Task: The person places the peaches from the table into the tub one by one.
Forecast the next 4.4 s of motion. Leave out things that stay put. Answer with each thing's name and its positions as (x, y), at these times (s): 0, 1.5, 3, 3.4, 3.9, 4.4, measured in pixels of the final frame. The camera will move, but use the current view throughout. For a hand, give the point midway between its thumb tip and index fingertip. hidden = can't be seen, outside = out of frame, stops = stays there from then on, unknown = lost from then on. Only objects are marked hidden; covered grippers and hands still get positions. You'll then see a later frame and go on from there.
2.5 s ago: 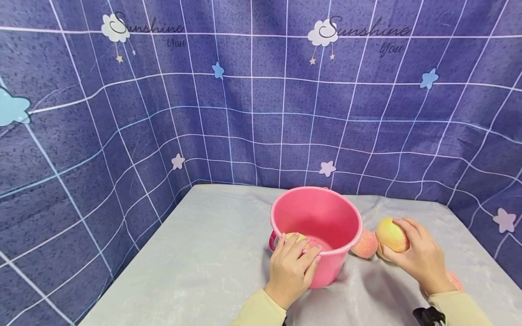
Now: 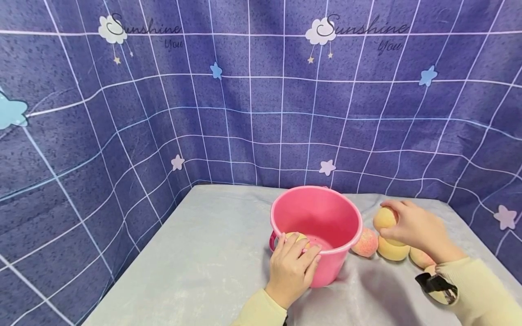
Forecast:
yellow peach with pink blush: (390, 223) (398, 225) (387, 212) (379, 210) (369, 208) (365, 208)
right hand: (374, 217) (377, 219) (366, 208) (358, 207) (349, 206) (344, 206)

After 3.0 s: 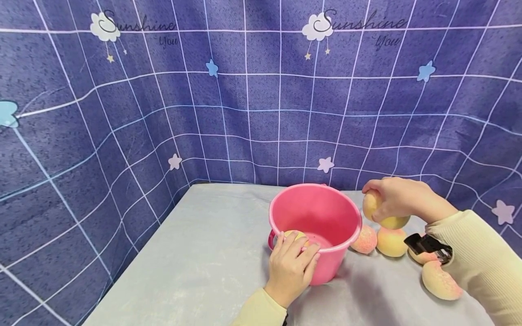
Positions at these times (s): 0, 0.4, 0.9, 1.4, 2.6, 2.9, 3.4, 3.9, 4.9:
yellow peach with pink blush: (385, 210) (377, 208) (366, 206) (361, 206) (331, 209) (329, 210) (328, 210) (321, 209) (307, 202)
right hand: (364, 206) (356, 205) (347, 204) (343, 204) (315, 209) (312, 210) (312, 214) (308, 214) (293, 204)

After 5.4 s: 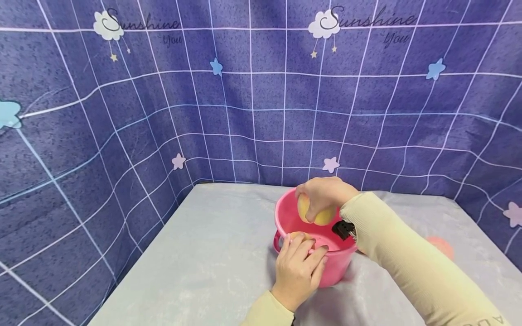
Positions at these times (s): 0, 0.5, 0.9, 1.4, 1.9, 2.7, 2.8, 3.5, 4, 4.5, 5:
yellow peach with pink blush: (316, 208) (316, 211) (316, 212) (314, 212) (327, 247) stops
right hand: (299, 210) (300, 216) (299, 217) (299, 217) (297, 210) (303, 210) (305, 210) (316, 213) (315, 214) (322, 208) (332, 212)

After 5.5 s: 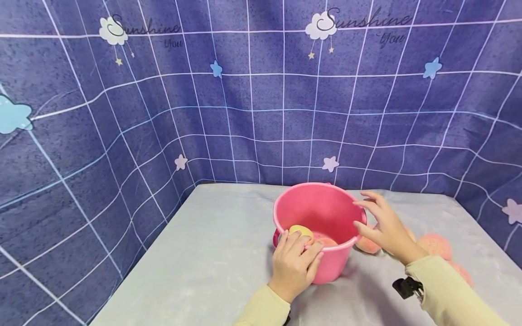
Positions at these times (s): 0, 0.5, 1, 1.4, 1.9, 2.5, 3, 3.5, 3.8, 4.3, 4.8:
pale cream and pink peach: (456, 276) (456, 276) (456, 276) (456, 276) (456, 276) (446, 279) (444, 278) (442, 276) stops
right hand: (350, 214) (362, 225) (381, 235) (400, 240) (427, 251) (427, 268) (426, 276) stops

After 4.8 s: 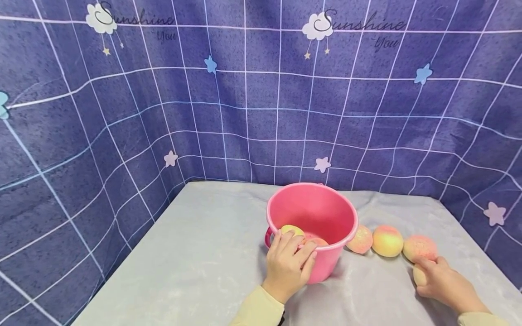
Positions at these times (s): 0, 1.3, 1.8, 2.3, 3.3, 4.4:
pale cream and pink peach: (431, 276) (430, 276) (430, 279) (426, 272) (416, 248) (376, 194)
left hand: (310, 246) (310, 246) (309, 247) (310, 247) (296, 250) (297, 252)
right hand: (412, 276) (413, 274) (412, 274) (410, 267) (402, 248) (360, 194)

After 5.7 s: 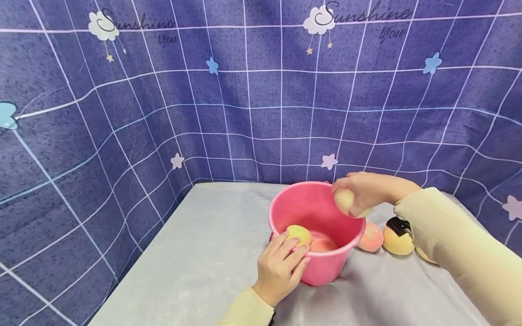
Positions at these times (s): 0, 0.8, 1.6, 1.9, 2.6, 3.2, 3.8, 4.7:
pale cream and pink peach: (351, 200) (343, 201) (328, 203) (327, 203) (325, 203) (320, 204) (322, 224) (322, 224)
right hand: (337, 204) (328, 205) (314, 208) (314, 208) (311, 208) (307, 209) (315, 204) (395, 225)

